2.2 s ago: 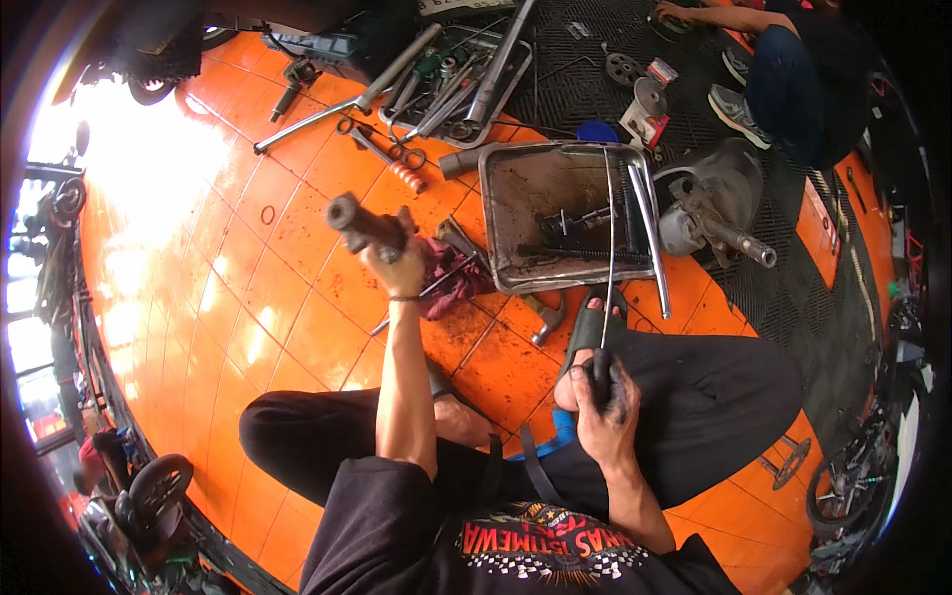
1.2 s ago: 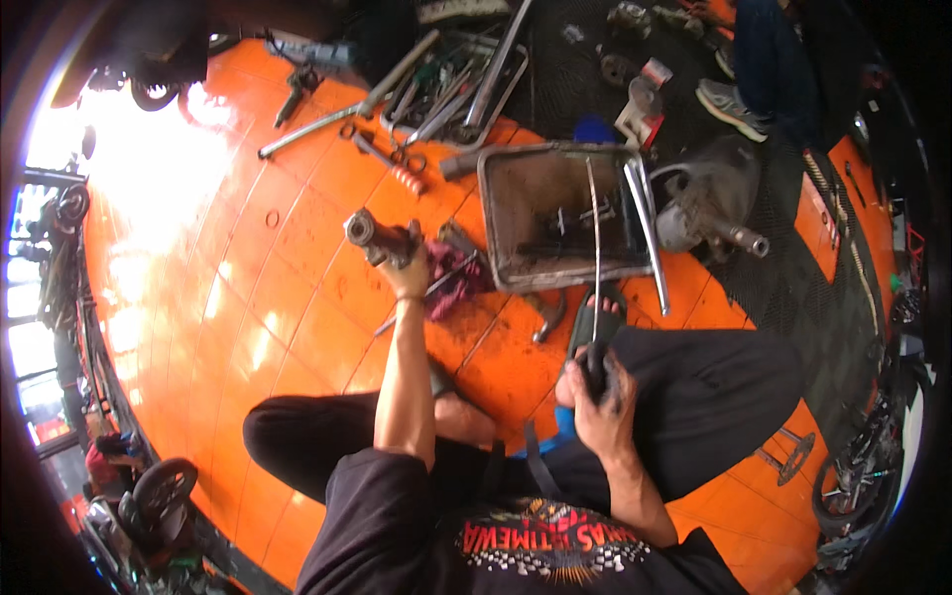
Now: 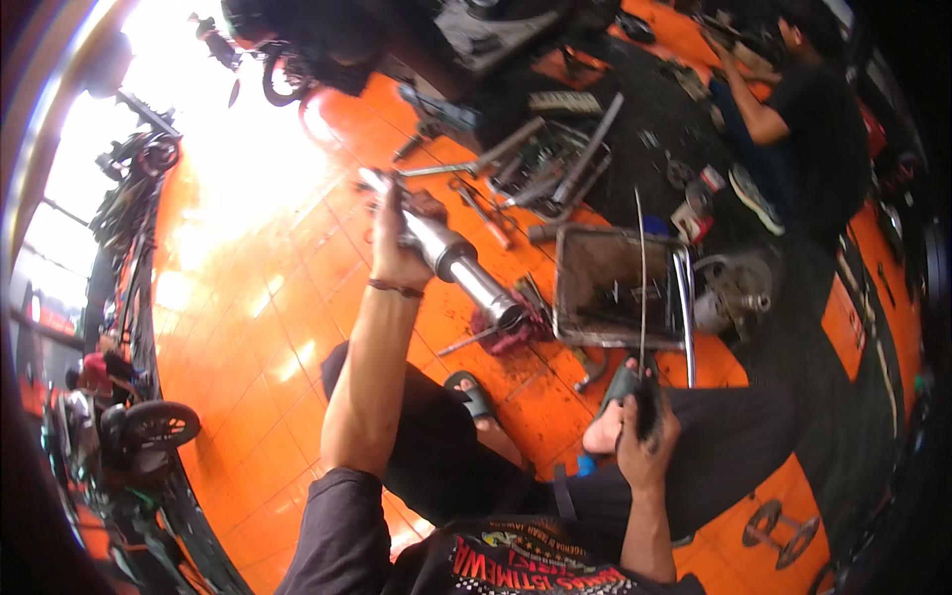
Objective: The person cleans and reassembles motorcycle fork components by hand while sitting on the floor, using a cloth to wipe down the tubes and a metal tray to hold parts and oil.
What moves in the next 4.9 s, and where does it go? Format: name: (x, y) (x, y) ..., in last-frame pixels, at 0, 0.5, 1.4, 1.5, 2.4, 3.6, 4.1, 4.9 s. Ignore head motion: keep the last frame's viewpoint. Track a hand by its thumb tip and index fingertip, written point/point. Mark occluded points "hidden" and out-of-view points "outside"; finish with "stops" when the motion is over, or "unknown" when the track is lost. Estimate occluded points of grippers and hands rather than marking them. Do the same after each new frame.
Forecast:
grey metal fork leg with chrome inner tube: (434, 245) (490, 254) (499, 231) (504, 238) (503, 248) (486, 240) (501, 244) (503, 244)
long screwdriver with black handle: (643, 327) (689, 391) (646, 394) (626, 396) (568, 360) (570, 365) (571, 365) (571, 352)
left hand: (395, 180)/(405, 189) (459, 211)/(464, 221) (479, 178)/(503, 202) (484, 182)/(503, 197) (488, 187)/(518, 198) (472, 182)/(488, 201) (493, 186)/(508, 210) (485, 185)/(503, 206)
right hand: (638, 396)/(637, 386) (714, 478)/(732, 456) (642, 447)/(689, 409) (610, 434)/(655, 397) (562, 364)/(602, 335) (557, 364)/(570, 342) (559, 365)/(580, 331) (556, 358)/(582, 336)

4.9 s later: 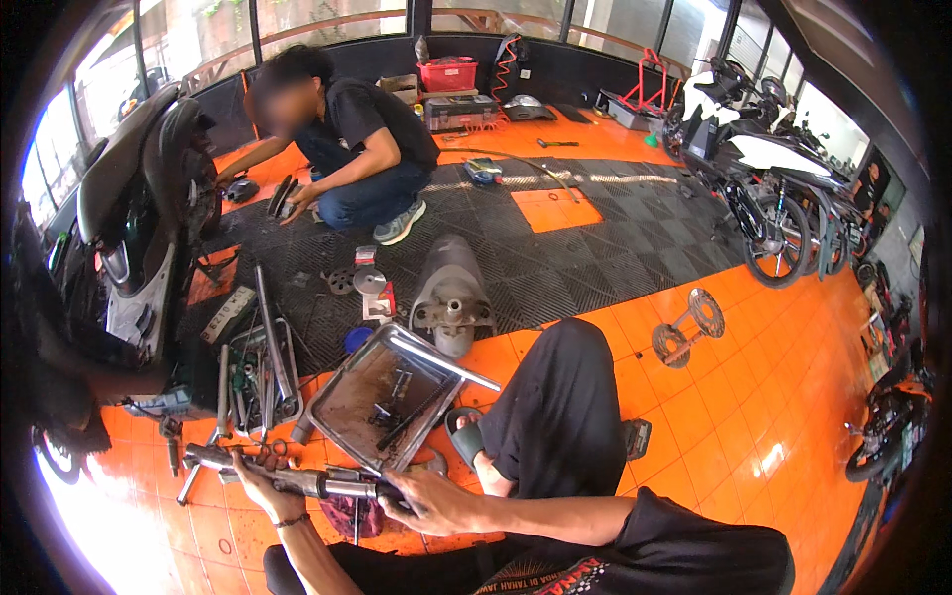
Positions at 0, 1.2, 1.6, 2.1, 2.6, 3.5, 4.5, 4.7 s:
grey metal fork leg with chrome inner tube: (283, 476) (278, 476) (283, 467) (279, 462) (265, 463) (262, 479) stops
long screwdriver with black handle: (390, 492) (396, 512) (405, 499) (407, 500) (407, 502) (393, 504) (381, 500) (381, 493)
left hand: (230, 451)/(254, 452) (239, 438)/(253, 448) (252, 432)/(262, 444) (262, 431)/(267, 438) (256, 438)/(259, 444) (245, 455)/(250, 459) stops
right hand: (386, 506)/(383, 476) (389, 524)/(409, 519) (396, 514)/(415, 516) (399, 512)/(412, 515) (412, 523)/(419, 512) (389, 508)/(395, 498) (373, 501)/(375, 493) (374, 498)/(378, 491)

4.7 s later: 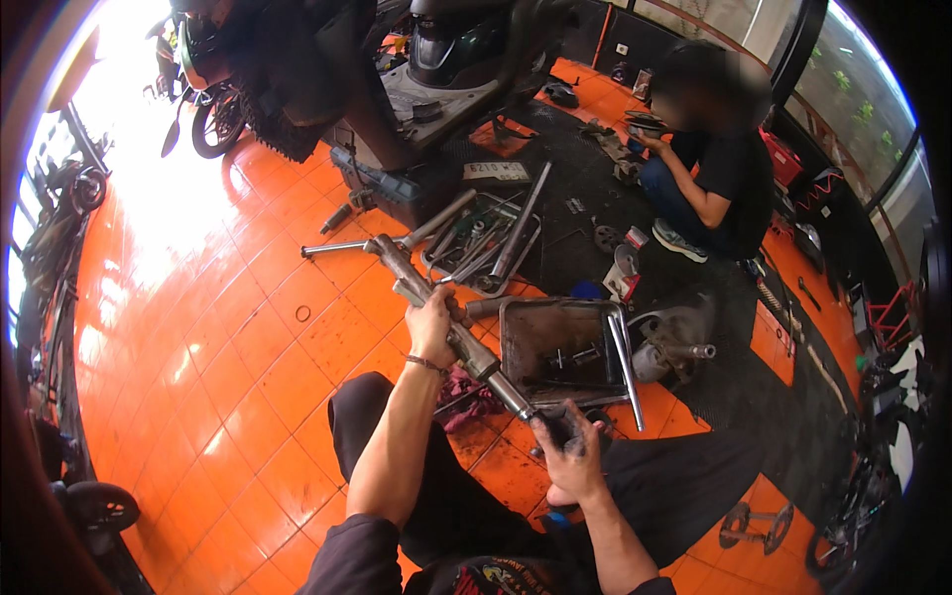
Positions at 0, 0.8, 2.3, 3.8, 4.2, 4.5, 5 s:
grey metal fork leg with chrome inner tube: (443, 317) (441, 317) (402, 309) (377, 326) (377, 315) (371, 313) (400, 331)
long screwdriver with black handle: (546, 425) (540, 432) (521, 415) (502, 415) (509, 408) (490, 413) (538, 373)
left hand: (444, 286)/(449, 292) (442, 285)/(445, 292) (400, 268)/(401, 276) (375, 286)/(373, 298) (378, 280)/(377, 290) (377, 283)/(372, 294) (443, 326)/(429, 328)
right hand: (538, 424)/(543, 421) (539, 427)/(541, 416) (519, 418)/(523, 403) (502, 423)/(508, 416) (511, 413)/(519, 420) (506, 427)/(514, 437) (556, 399)/(561, 406)

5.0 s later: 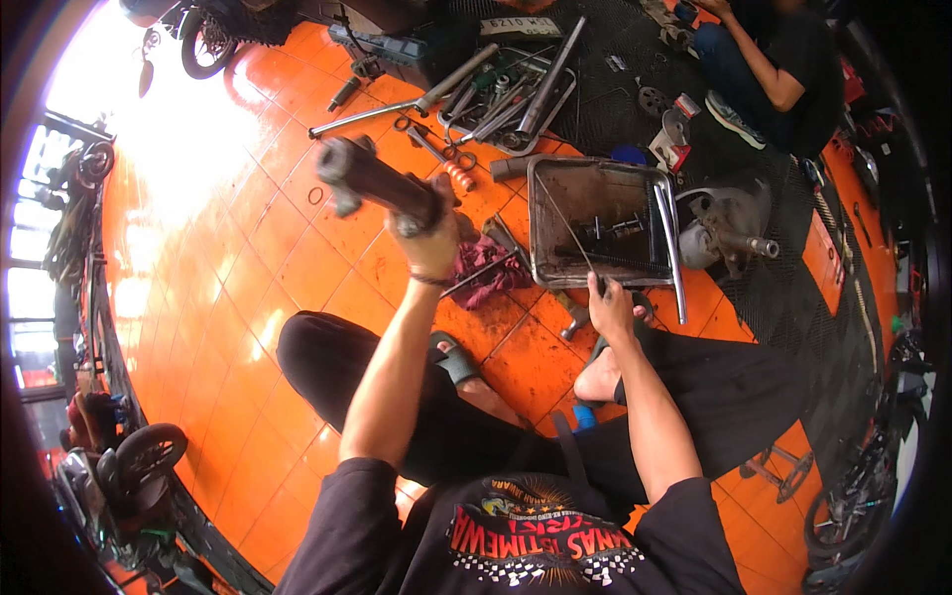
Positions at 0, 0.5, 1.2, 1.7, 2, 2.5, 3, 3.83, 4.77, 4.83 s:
grey metal fork leg with chrome inner tube: (399, 193) (420, 210) (440, 230) (431, 229) (421, 217) (433, 238) (446, 223) (402, 219) (417, 232) (411, 226)
long screwdriver with black handle: (573, 242) (585, 215) (559, 219) (541, 228) (560, 229) (545, 241) (549, 243) (545, 226) (556, 213) (560, 214)
left hand: (450, 183)/(434, 187) (458, 192)/(445, 197) (459, 221)/(445, 214) (454, 215)/(438, 214) (460, 208)/(447, 208) (459, 224)/(450, 224) (475, 215)/(462, 215) (446, 199)/(436, 200) (468, 225)/(458, 221) (455, 212)/(444, 211)
right hand: (592, 275)/(598, 284) (598, 254)/(600, 273) (581, 258)/(586, 266) (567, 262)/(582, 255) (575, 267)/(589, 262) (563, 270)/(573, 272) (567, 268)/(574, 263) (572, 264)/(580, 269) (584, 257)/(593, 257) (585, 261)/(594, 263)

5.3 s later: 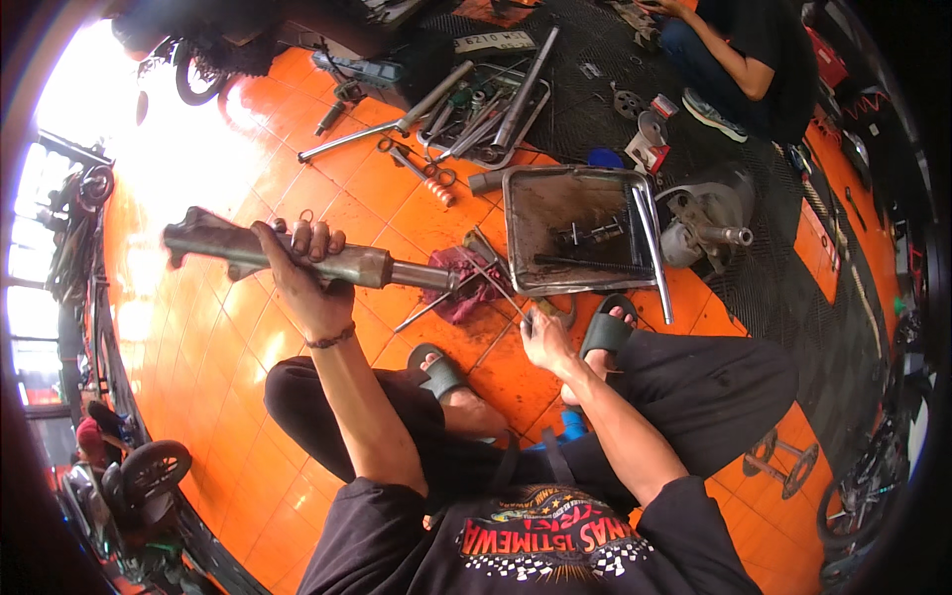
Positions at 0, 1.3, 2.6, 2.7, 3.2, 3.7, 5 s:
grey metal fork leg with chrome inner tube: (309, 259) (214, 373) (289, 329) (300, 323) (345, 295) (270, 316) (286, 327)
long screwdriver with black handle: (498, 290) hidden hidden hidden hidden (521, 348) (521, 348)
dark metal T-handle wrench: (442, 297) (442, 297) (442, 297) (442, 297) (442, 297) (444, 305) (468, 297)
left hand: (261, 226)/(287, 229) (250, 371)/(245, 346) (262, 284)/(262, 281) (276, 277)/(275, 277) (332, 255)/(327, 274) (236, 285)/(249, 290) (235, 297)/(248, 302)
right hand: (524, 323)/(533, 316) (451, 412)/(468, 369) (603, 507)/(450, 341) (581, 500)/(442, 331) (528, 225)/(462, 228) (481, 275)/(484, 271) (474, 291)/(486, 279)

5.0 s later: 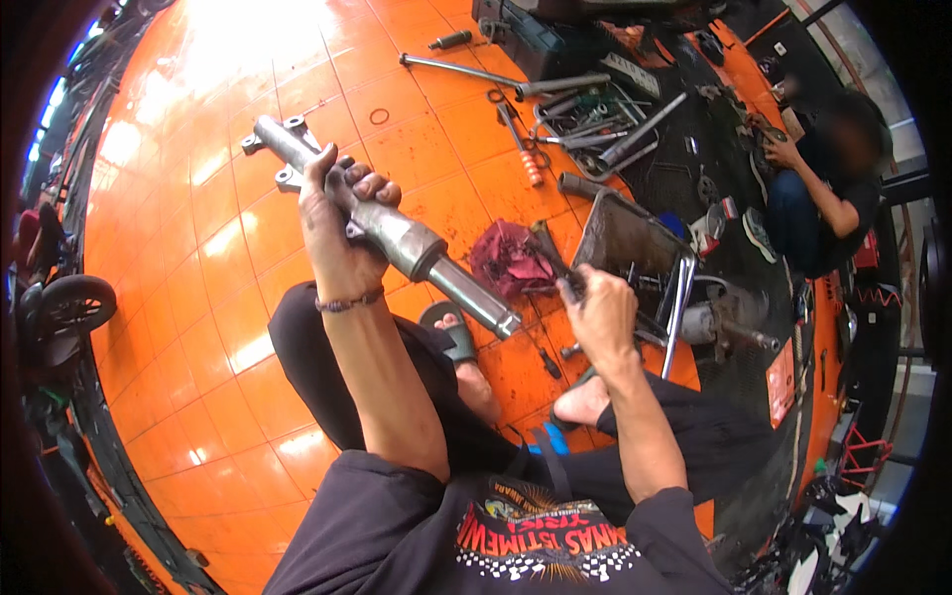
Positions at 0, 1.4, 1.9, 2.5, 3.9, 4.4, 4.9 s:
grey metal fork leg with chrome inner tube: (372, 220) (451, 217) (459, 199) (500, 206) (603, 235) (581, 236) (530, 226)
long screwdriver with black handle: (538, 350) (538, 350) (538, 350) hidden (543, 334) (566, 332) (802, 456)
dark metal T-handle wrench: (573, 286) (653, 360) (616, 346) (573, 350) hidden hidden hidden
left hand: (326, 149)/(337, 165) (426, 163)/(433, 179) (458, 146)/(461, 169) (582, 216)/(552, 194) (631, 278)/(615, 221) (614, 225)/(608, 210) (541, 192)/(532, 204)
right hand: (569, 282)/(581, 276) (693, 389)/(697, 394) (626, 337)/(628, 360) (588, 309)/(568, 332) (527, 352)/(531, 346) (566, 369)/(569, 350) (782, 459)/(782, 454)

